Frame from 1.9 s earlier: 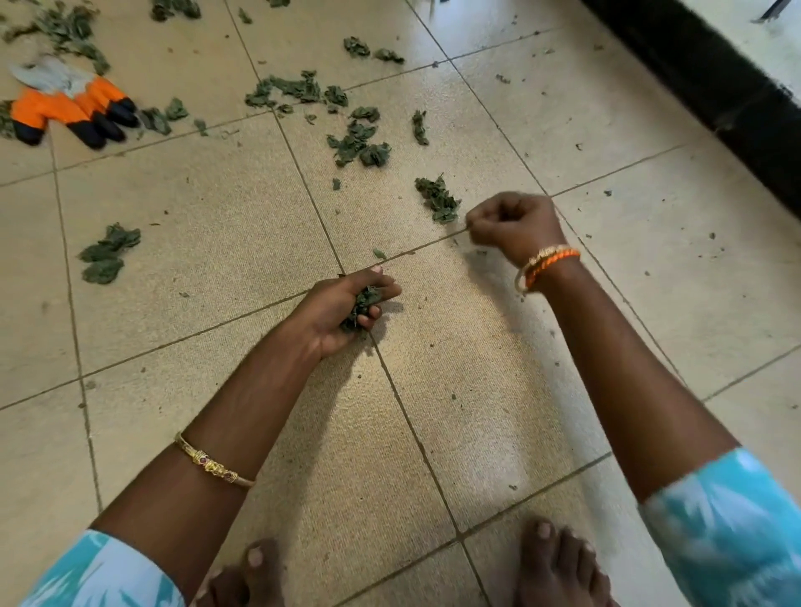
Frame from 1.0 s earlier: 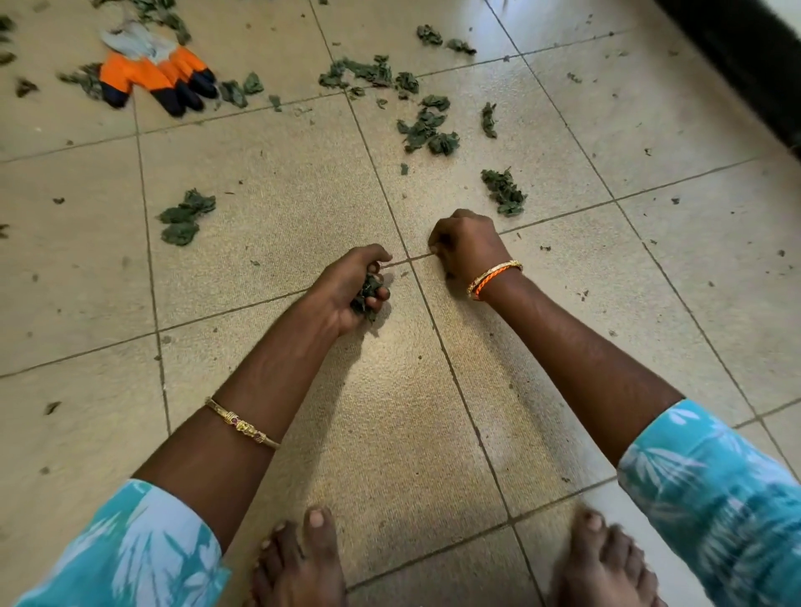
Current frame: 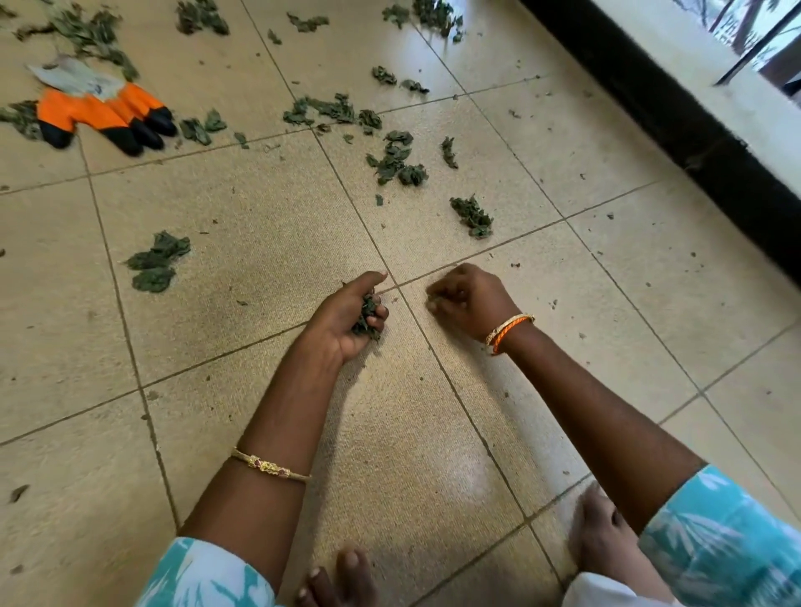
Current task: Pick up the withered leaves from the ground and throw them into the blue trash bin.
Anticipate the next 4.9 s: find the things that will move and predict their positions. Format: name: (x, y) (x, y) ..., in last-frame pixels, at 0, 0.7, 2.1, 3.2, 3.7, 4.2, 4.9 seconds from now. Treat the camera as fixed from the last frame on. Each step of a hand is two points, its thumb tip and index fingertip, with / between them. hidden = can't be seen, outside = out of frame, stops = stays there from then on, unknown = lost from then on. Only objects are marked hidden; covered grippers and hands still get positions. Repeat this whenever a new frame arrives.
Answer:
handful of withered leaves: (367, 315) (391, 266) (414, 212) (390, 205) (391, 205) (343, 214) (390, 221)
left hand: (387, 278)/(374, 290) (404, 225)/(414, 244) (420, 162)/(427, 190) (395, 184)/(407, 185) (388, 174)/(404, 180) (342, 175)/(349, 198) (389, 183)/(399, 202)
right hand: (435, 301)/(431, 290) (411, 231)/(425, 219) (441, 166)/(443, 132) (441, 154)/(430, 148) (405, 168)/(397, 166) (401, 150)/(393, 146) (404, 196)/(398, 190)

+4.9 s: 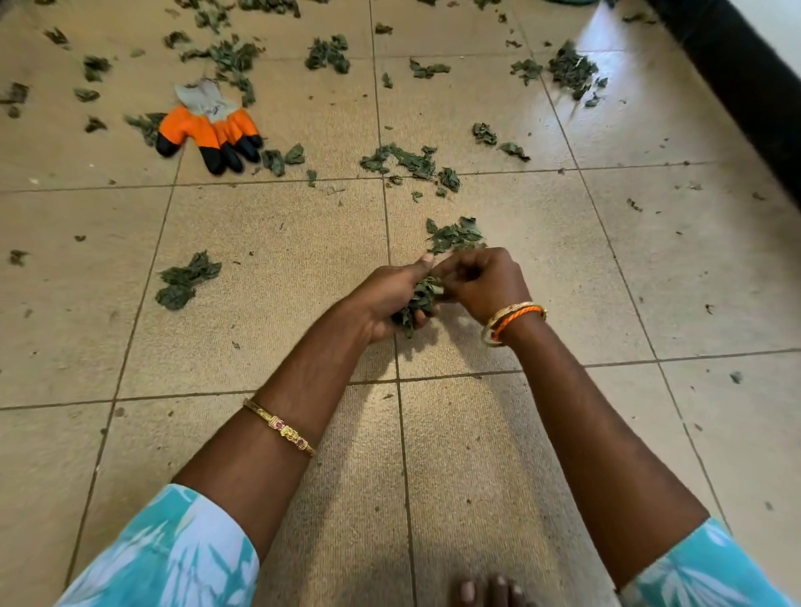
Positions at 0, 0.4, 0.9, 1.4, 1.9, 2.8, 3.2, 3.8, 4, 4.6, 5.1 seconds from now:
handful of withered leaves: (418, 303) (387, 290) (408, 286) (412, 288) (378, 293) (364, 306) (330, 350) (260, 360) (244, 363) (157, 368) (122, 386)
loose cluster of withered leaves: (453, 234) (453, 234) (453, 234) (453, 234) (425, 239) (406, 270) hidden hidden hidden hidden hidden
clump of broad withered leaves: (188, 279) (188, 279) (188, 279) (188, 279) (188, 279) (188, 279) (188, 279) (188, 279) (188, 279) (188, 279) (172, 294)
left hand: (427, 262)/(437, 283) (392, 259)/(399, 274) (419, 250)/(424, 269) (415, 259)/(423, 274) (389, 261)/(389, 277) (376, 268)/(377, 290) (339, 300)/(359, 318) (282, 329)/(273, 321) (264, 325)/(260, 319) (161, 332)/(161, 334) (129, 348)/(125, 351)
right hand: (440, 280)/(433, 274) (450, 259)/(485, 241) (514, 258)/(511, 246) (448, 248)/(456, 238) (406, 256)/(417, 226) (409, 270)/(405, 261) (348, 334)/(328, 298) (390, 279)/(384, 276) (341, 278)/(334, 270) (184, 297)/(189, 262) (189, 295)/(169, 296)

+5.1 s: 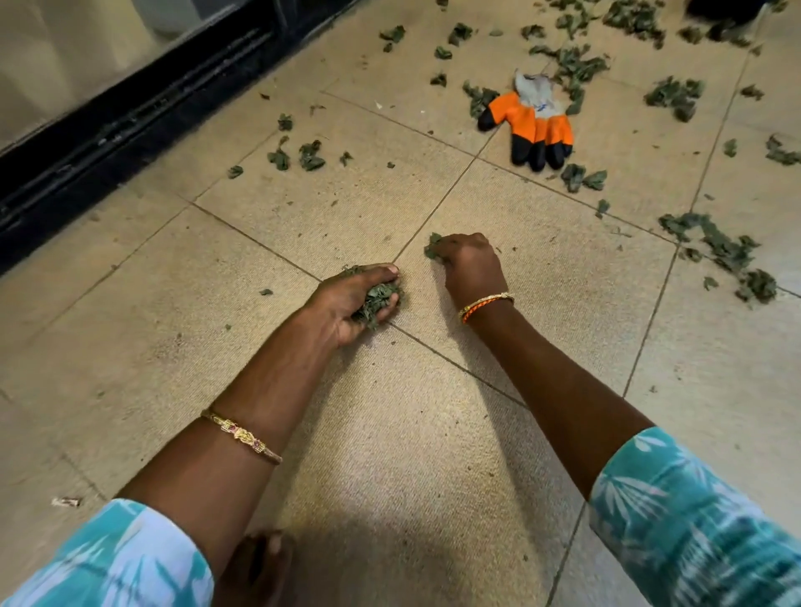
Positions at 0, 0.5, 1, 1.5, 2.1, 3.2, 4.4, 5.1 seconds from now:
handful of withered leaves: (376, 300) (359, 198) (249, 178) (215, 205) (216, 207) (165, 244) (149, 260) (150, 259)
clump of broad withered leaves: (436, 248) (383, 155) hidden hidden hidden hidden hidden hidden
left hand: (396, 275)/(393, 275) (384, 157)/(378, 169) (263, 144)/(261, 159) (220, 182)/(224, 178) (218, 162)/(249, 189) (176, 211)/(185, 233) (155, 227)/(170, 238) (159, 227)/(170, 245)
right hand: (448, 256)/(431, 248) (394, 167)/(389, 151) (315, 137)/(305, 131) (319, 167)/(311, 165) (240, 183)/(233, 171) (297, 188)/(286, 186) (174, 236)/(158, 195) (240, 189)/(234, 190)

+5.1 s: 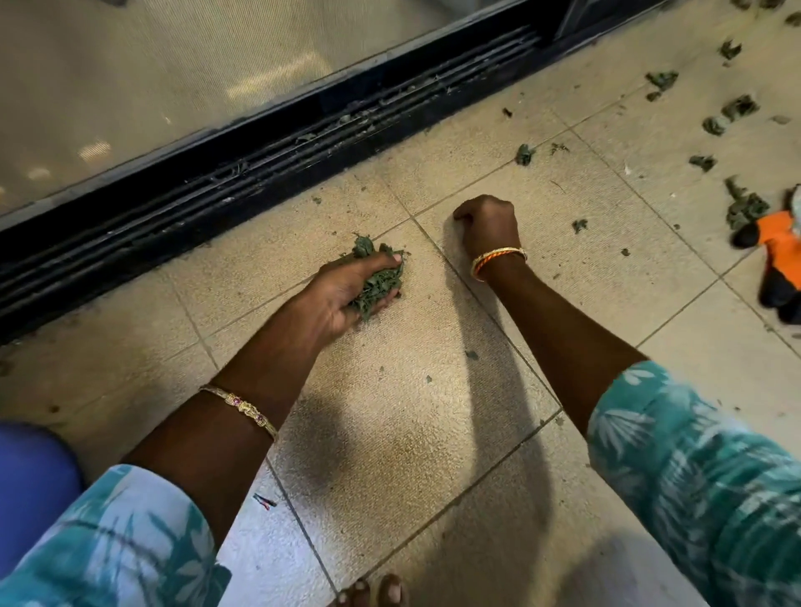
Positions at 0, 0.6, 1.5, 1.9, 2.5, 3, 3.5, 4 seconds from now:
handful of withered leaves: (377, 282) (409, 251) (339, 269) (353, 277) (431, 282) (450, 280) (475, 283) (464, 281)
left hand: (404, 259)/(392, 267) (428, 233)/(420, 241) (373, 235)/(356, 249) (387, 249)/(374, 260) (471, 258)/(448, 269) (486, 260)/(467, 267) (516, 264)/(488, 269) (502, 265)/(477, 270)
right hand: (466, 223)/(455, 218) (511, 196)/(506, 184) (395, 270)/(412, 262) (405, 263)/(399, 266) (553, 236)/(554, 226) (518, 301)/(508, 295) (625, 261)/(611, 261) (550, 291)/(533, 285)

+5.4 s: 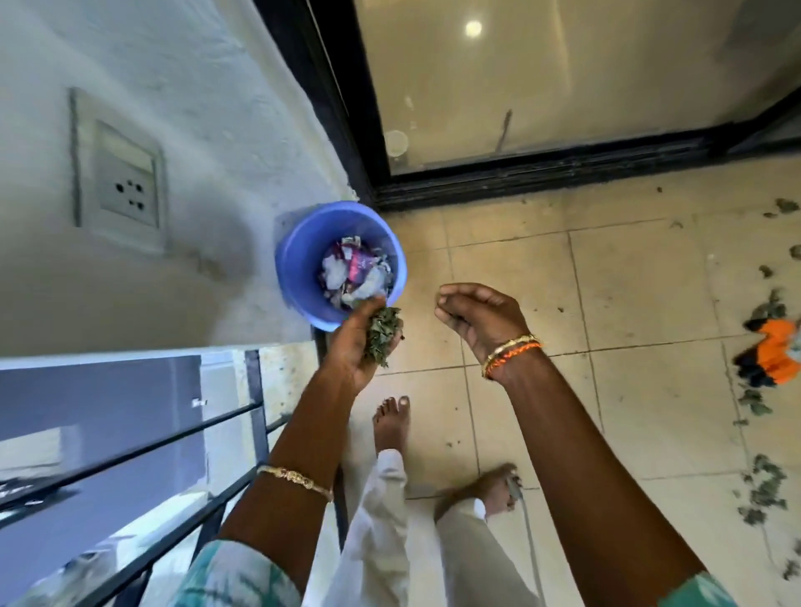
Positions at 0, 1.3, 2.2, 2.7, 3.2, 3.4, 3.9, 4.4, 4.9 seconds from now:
handful of withered leaves: (382, 333) (343, 290) hidden hidden hidden hidden hidden hidden hidden
left hand: (379, 299)/(384, 303) (413, 329)/(403, 294) outside outside outside outside outside outside outside
right hand: (432, 304)/(435, 295) (482, 338)/(485, 330) outside outside outside outside outside outside outside

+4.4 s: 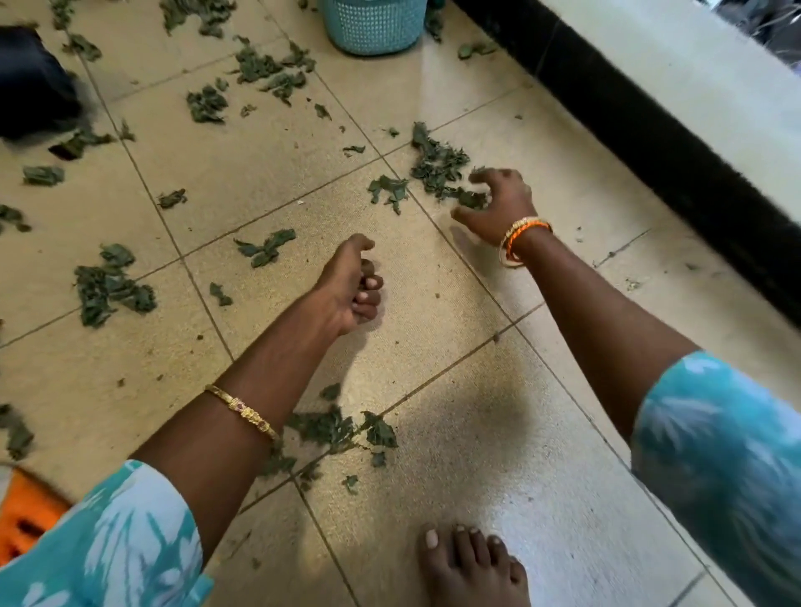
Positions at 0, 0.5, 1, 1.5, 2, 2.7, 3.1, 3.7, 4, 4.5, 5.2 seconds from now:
large bunch of withered leaves: (439, 165) (438, 188) (457, 252) (461, 270) (500, 272) (531, 232) (507, 296) (422, 308) (386, 321) (383, 338) (400, 336)
left hand: (375, 251)/(362, 268) (375, 259)/(384, 272) (430, 250)/(449, 290) (425, 286)/(427, 304) (404, 296)/(421, 300) (422, 292)/(438, 305) (441, 289)/(451, 323) (413, 299)/(440, 298) (394, 285)/(394, 313) (405, 315)/(388, 323) (414, 297)/(419, 316)
right hand: (452, 208)/(470, 176) (465, 234)/(457, 223) (478, 273)/(465, 257) (441, 309)/(442, 254) (527, 271)/(532, 247) (547, 197)/(563, 187) (534, 313)/(545, 301) (498, 293)/(491, 256) (435, 341)/(441, 293) (490, 327)/(489, 313) (426, 309)/(416, 294)

